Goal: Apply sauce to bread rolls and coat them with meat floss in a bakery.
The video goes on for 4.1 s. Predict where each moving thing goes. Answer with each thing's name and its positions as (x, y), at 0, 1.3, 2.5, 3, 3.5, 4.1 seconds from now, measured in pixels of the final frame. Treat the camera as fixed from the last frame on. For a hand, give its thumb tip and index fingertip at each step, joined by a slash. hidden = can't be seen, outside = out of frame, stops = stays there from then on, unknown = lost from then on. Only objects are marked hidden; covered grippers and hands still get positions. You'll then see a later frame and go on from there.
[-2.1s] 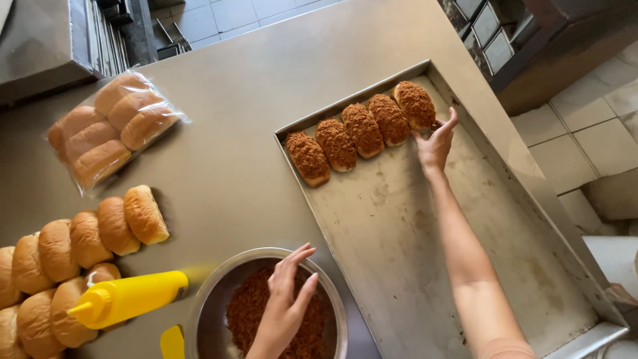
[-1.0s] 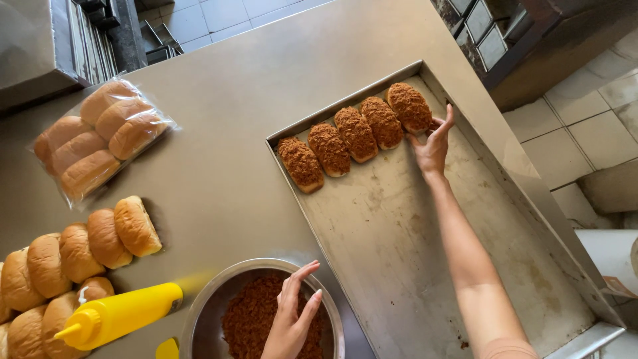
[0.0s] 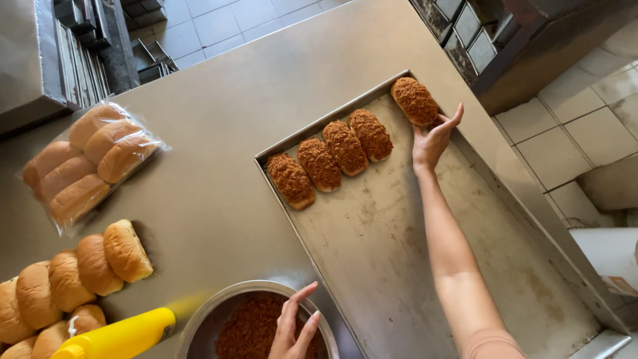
yellow plastic spatula: outside outside outside (208, 352) outside outside
left hand: (319, 320)/(316, 290) (256, 325)/(241, 296) outside/(123, 348) outside outside outside
right hand: (415, 125)/(463, 104) (283, 317)/(278, 304) outside outside/(219, 335) outside outside

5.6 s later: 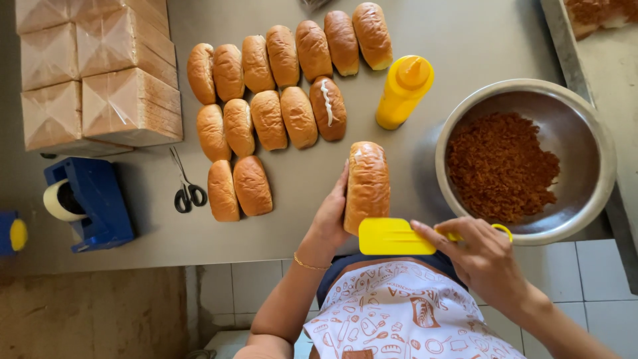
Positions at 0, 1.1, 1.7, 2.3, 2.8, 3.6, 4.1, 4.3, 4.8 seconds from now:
bread roll with white sauce: (367, 187) (369, 178) (366, 186) (370, 203) (368, 186) (376, 186) (377, 183) (371, 175) (371, 179)
yellow plastic spatula: (425, 236) (418, 209) (441, 208) (444, 188) (416, 220) (425, 173) (428, 184) (425, 220) (423, 223)
left hand: (346, 168)/(370, 165) (347, 162)/(360, 153) (348, 164)/(373, 163) (354, 178)/(375, 177) (353, 169)/(373, 169) (356, 159)/(381, 162) (359, 160)/(372, 151) (352, 155)/(370, 150) (347, 160)/(377, 164)
right hand: (440, 243)/(417, 226) (440, 208)/(408, 201) (460, 221)/(434, 194) (456, 193)/(437, 176) (434, 223)/(411, 211) (442, 180)/(418, 163) (443, 187)/(413, 171) (445, 225)/(408, 208) (440, 226)/(416, 213)

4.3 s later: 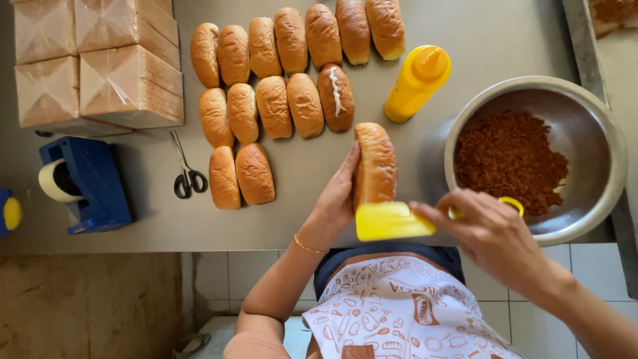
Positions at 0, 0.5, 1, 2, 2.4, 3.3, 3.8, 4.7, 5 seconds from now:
bread roll with white sauce: (375, 170) (374, 174) (371, 175) (376, 191) (369, 200) (372, 188) (367, 192) (311, 167) (316, 186)
yellow plastic spatula: (429, 217) (425, 220) (427, 235) (441, 196) (449, 222) (409, 217) (461, 205) (398, 202) (372, 203)
left hand: (355, 148)/(375, 144) (350, 153)/(381, 159) (354, 154)/(384, 158) (366, 170)/(393, 161) (360, 176)/(387, 161) (360, 169)/(380, 172) (353, 171)/(366, 180) (290, 157)/(332, 152) (296, 175)/(325, 169)
right hand: (448, 223)/(412, 205) (443, 224)/(419, 210) (448, 233)/(421, 225) (450, 208)/(436, 184) (460, 229)/(441, 207) (425, 221)/(403, 206) (479, 209)/(458, 189) (397, 218)/(398, 221) (385, 225)/(385, 198)

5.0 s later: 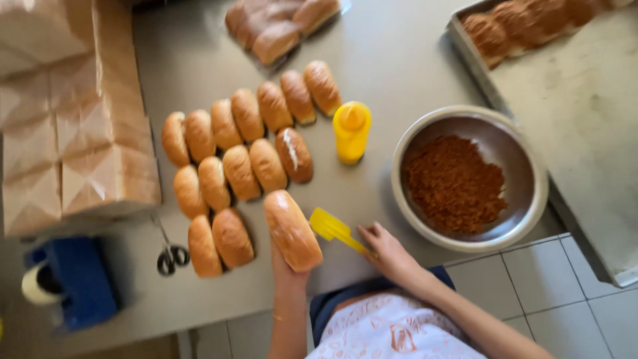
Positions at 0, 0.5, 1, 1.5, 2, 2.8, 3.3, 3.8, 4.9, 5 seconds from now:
bread roll with white sauce: (292, 230) (393, 216) (420, 205) (425, 203) (437, 200) (471, 207) (468, 208) (469, 204) stops
left hand: (271, 224)/(298, 214) (367, 204)/(382, 196) (398, 194)/(414, 190) (404, 191)/(419, 186) (415, 186)/(432, 183) (452, 186)/(466, 182) (449, 186)/(462, 182) (450, 184)/(462, 177) (450, 178)/(461, 172) (452, 177)/(463, 171)
right hand: (362, 254)/(357, 229) (442, 198)/(458, 161) (453, 216)/(454, 191) (482, 210)/(473, 207) (484, 205)/(481, 202) (508, 174)/(497, 163) (501, 178)/(489, 168) (499, 171)/(491, 169) (493, 164)/(485, 165) (494, 164)/(487, 165)

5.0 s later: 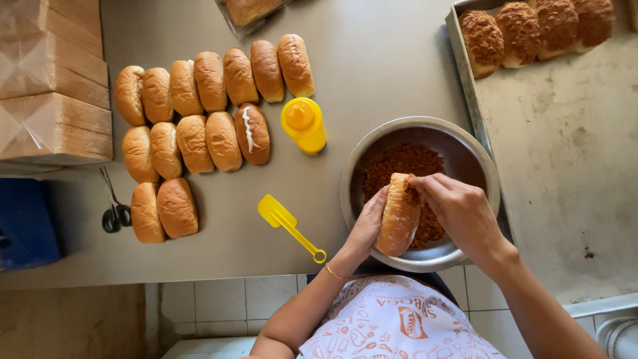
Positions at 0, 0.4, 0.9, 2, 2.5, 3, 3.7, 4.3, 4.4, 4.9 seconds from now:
bread roll with white sauce: (399, 214) (400, 213) (400, 214) (396, 212) (398, 213) (397, 212) (395, 212) (393, 202) (396, 202) (403, 201)
left hand: (385, 189)/(402, 182) (386, 189)/(401, 181) (386, 189)/(402, 180) (383, 188)/(399, 179) (384, 187)/(403, 181) (383, 187)/(400, 181) (380, 187)/(399, 183) (374, 182)/(390, 178) (377, 181)/(394, 177) (384, 184)/(396, 175)
right hand: (421, 187)/(414, 187) (422, 196)/(406, 180) (421, 195)/(408, 188) (402, 203)/(400, 194) (419, 188)/(402, 185) (405, 192)/(417, 176) (433, 197)/(431, 182) (425, 220)/(423, 208) (424, 207)/(422, 197) (416, 196)/(409, 187)

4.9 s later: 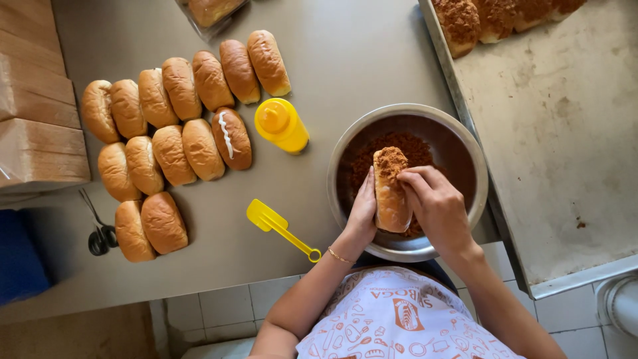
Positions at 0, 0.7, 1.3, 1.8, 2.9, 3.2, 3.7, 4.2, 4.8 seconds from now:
bread roll with white sauce: (392, 189) (392, 190) (392, 189) (393, 189) (395, 200) (396, 203) (396, 204) (384, 196) (390, 187)
left hand: (371, 174)/(382, 164) (370, 175)/(380, 162) (369, 173)/(378, 162) (371, 173)/(382, 161) (376, 178)/(391, 167) (379, 181)/(393, 170) (377, 179)/(393, 172) (366, 176)/(381, 169) (372, 170)/(388, 167)
right hand: (403, 184)/(395, 175) (390, 191)/(385, 175) (402, 192)/(395, 188) (400, 180)/(395, 177) (385, 187)/(408, 141) (388, 176)/(404, 136) (389, 181)/(405, 133) (410, 231)/(407, 194) (410, 198)/(404, 185)

